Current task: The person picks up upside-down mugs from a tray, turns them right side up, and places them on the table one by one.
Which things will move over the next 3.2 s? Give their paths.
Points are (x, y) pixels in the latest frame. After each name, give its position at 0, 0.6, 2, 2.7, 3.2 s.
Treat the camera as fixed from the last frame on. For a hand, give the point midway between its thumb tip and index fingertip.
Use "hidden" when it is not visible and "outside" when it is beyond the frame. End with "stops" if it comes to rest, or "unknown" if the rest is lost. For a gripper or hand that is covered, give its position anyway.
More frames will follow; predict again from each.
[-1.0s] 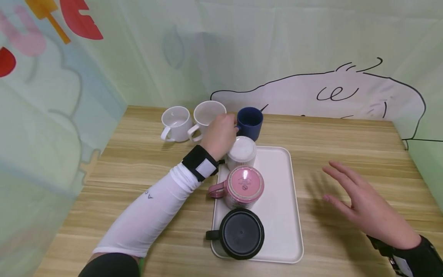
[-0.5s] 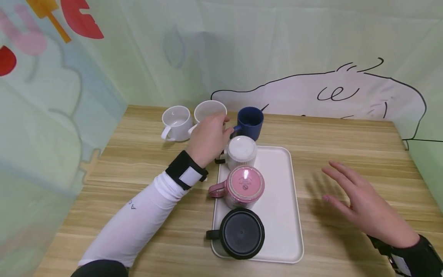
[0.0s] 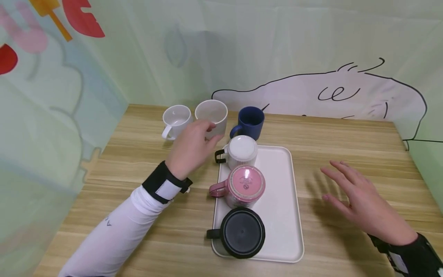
white ribbed mug with black handle: (242, 151) (242, 151) (243, 151) (252, 137) hidden
left hand: (211, 133) (211, 146) (220, 151) (225, 138) unknown
right hand: (311, 182) (311, 183) (306, 181) (303, 172) unknown

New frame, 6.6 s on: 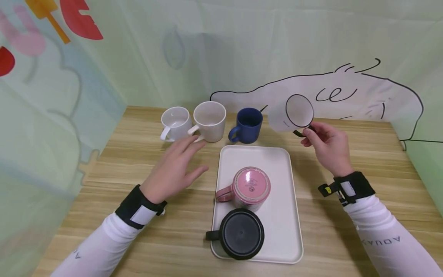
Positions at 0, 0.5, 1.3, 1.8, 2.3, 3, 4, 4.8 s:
white ribbed mug with black handle: (291, 113) (286, 119) (279, 124) (277, 125) (277, 126) (281, 125) stops
left hand: (199, 154) (192, 163) (189, 171) (188, 172) (188, 173) (191, 172) (218, 180) (224, 191)
right hand: (295, 129) (291, 131) (286, 133) (285, 134) (285, 135) (292, 131) (302, 150) (296, 182)

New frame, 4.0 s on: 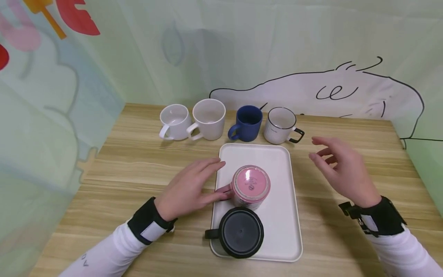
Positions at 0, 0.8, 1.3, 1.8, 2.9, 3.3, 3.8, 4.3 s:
pink ghost-patterned mug: (250, 186) (250, 186) (250, 186) (251, 184) (262, 140) (271, 130) (273, 129) hidden
left hand: (217, 178) (223, 189) (224, 187) (225, 184) (230, 146) (238, 140) (242, 139) unknown
right hand: (302, 149) (296, 181) (297, 192) (295, 191) (278, 168) (257, 157) (258, 149) unknown

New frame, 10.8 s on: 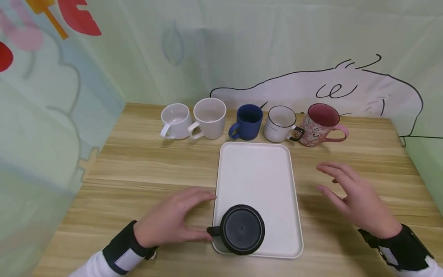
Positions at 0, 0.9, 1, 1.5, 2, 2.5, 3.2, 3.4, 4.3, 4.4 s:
black mug: (242, 229) (242, 229) (242, 227) (244, 216) (248, 179) (261, 151) (274, 139) (275, 139) (296, 137) hidden
left hand: (206, 215) (212, 228) (212, 227) (214, 214) (216, 184) (227, 162) (245, 157) (246, 159) (243, 154) unknown
right hand: (308, 178) (292, 198) (292, 199) (291, 199) (290, 189) (280, 172) (257, 161) (261, 160) (280, 159) unknown

